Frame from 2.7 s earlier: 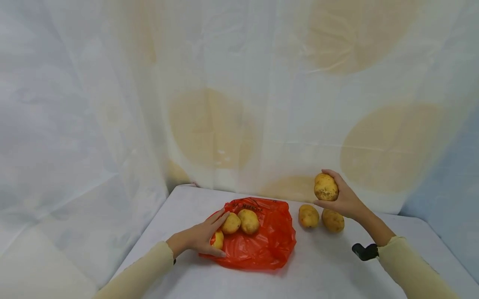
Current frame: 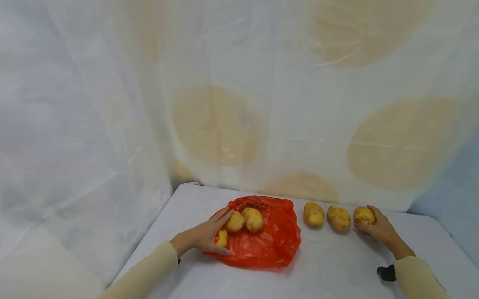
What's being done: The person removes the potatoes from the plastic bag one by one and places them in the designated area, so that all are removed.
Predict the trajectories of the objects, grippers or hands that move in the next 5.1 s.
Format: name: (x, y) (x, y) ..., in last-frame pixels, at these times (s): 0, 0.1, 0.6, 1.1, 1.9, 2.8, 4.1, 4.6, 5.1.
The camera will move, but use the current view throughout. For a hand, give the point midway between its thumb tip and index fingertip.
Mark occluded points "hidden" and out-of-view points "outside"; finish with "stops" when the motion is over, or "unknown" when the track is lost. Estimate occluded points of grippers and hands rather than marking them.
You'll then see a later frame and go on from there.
right hand: (364, 214) (364, 214) (363, 214) (364, 214) (365, 215) (357, 192) (288, 199) (272, 201) (259, 207)

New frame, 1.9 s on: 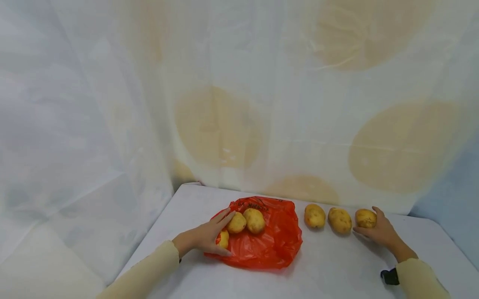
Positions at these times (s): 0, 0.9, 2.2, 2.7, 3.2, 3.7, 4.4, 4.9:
right hand: (366, 217) (358, 194) (289, 200) (274, 202) (260, 208) (253, 221) (248, 231) (248, 231)

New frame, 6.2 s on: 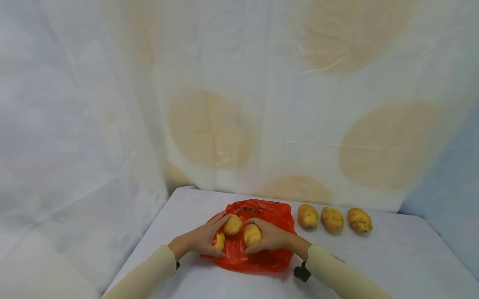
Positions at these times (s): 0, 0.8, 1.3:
smooth oval yellow potato: (253, 236) (271, 216) (284, 209)
right hand: (246, 236) (264, 216) (277, 208)

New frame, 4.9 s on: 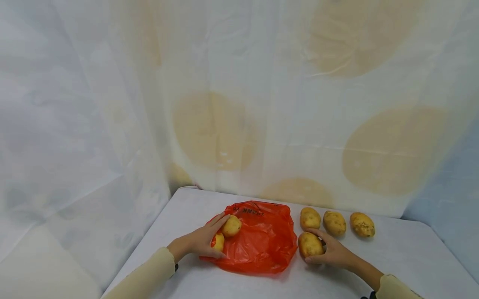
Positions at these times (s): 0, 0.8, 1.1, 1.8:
left hand: (230, 235) (229, 231) (222, 232) (216, 239)
right hand: (307, 243) (306, 242) (310, 241) (337, 215)

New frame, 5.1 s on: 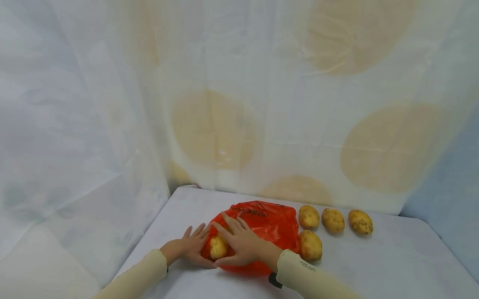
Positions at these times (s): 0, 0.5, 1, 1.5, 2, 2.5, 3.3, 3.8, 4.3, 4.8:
yellow potato with pale patch: (219, 246) (219, 245) (217, 245) (217, 246) (221, 247) (222, 250) (235, 236) (248, 227) (262, 221) (278, 216)
right hand: (214, 242) (217, 245) (211, 247) (211, 249) (215, 248) (216, 250) (227, 238) (242, 228) (256, 221) (274, 216)

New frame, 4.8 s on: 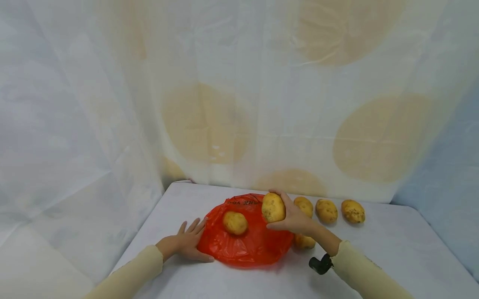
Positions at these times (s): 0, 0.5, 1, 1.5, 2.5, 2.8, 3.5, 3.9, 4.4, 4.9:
yellow potato with pale patch: (273, 208) (296, 204) (316, 212) (328, 224) (331, 236) stops
right hand: (268, 207) (290, 203) (311, 209) (324, 221) (329, 233) (329, 233) (330, 234) stops

